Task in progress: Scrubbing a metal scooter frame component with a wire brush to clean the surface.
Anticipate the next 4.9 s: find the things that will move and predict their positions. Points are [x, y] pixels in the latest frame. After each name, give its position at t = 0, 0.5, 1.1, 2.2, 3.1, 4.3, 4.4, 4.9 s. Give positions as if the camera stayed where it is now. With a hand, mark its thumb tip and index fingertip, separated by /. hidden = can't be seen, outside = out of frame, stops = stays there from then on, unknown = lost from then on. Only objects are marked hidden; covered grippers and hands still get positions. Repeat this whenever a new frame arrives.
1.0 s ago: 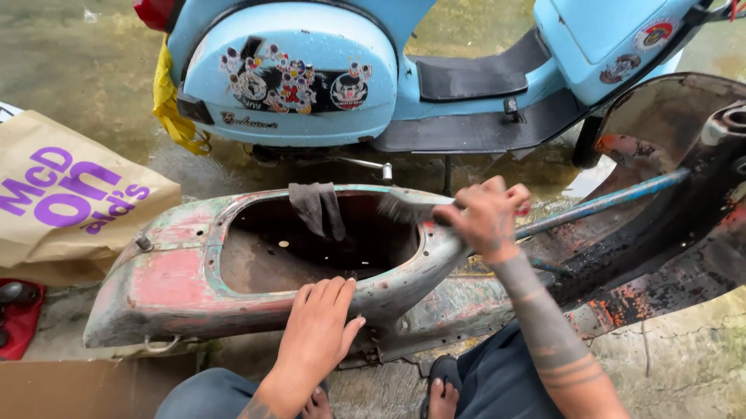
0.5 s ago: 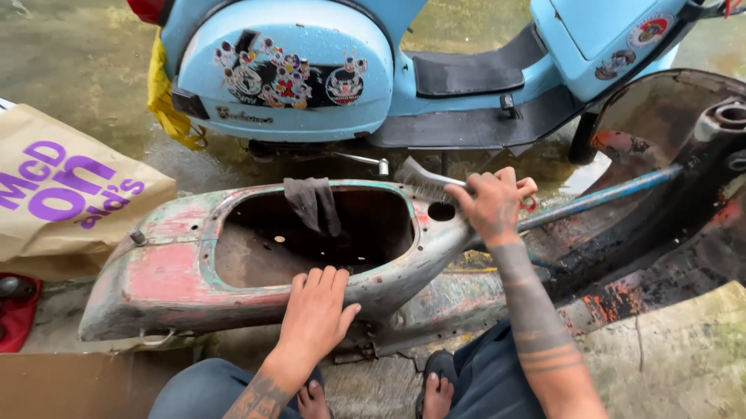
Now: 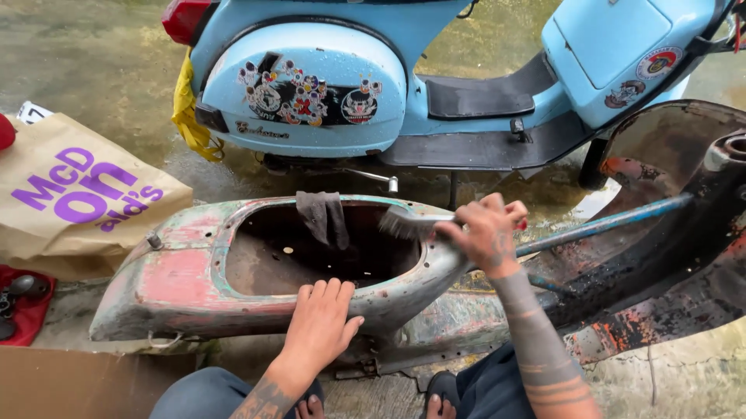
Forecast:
wire brush with red-tipped handle: [431, 226] [426, 217] [446, 202] [444, 201] [442, 195] [489, 225] [504, 234] [447, 195]
right hand: [438, 220]/[463, 221] [431, 217]/[457, 220] [442, 208]/[469, 211] [440, 205]/[466, 214] [439, 202]/[463, 204] [491, 229]/[514, 244] [502, 237]/[523, 256] [449, 202]/[476, 206]

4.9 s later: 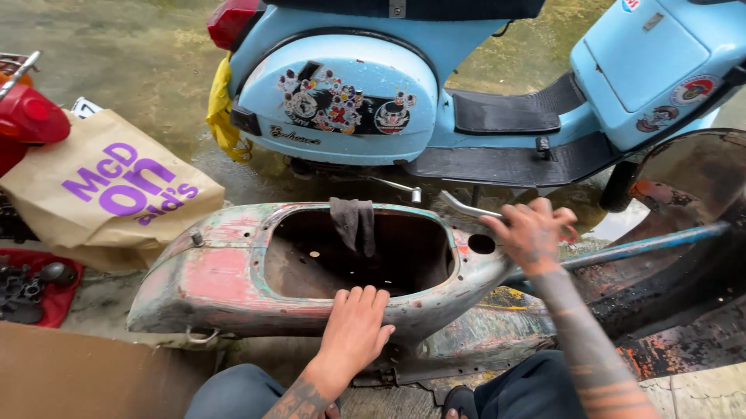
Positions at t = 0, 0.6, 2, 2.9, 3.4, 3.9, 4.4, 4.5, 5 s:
wire brush with red-tipped handle: [481, 214] [496, 227] [503, 238] [464, 233] [483, 216] [460, 235] [482, 212] [457, 233] [481, 212]
right hand: [483, 221]/[509, 227] [496, 230]/[526, 241] [502, 246]/[522, 241] [470, 236]/[491, 238] [475, 226]/[497, 230] [466, 233]/[484, 233] [473, 219]/[494, 223] [463, 232]/[485, 233] [472, 222]/[492, 229]

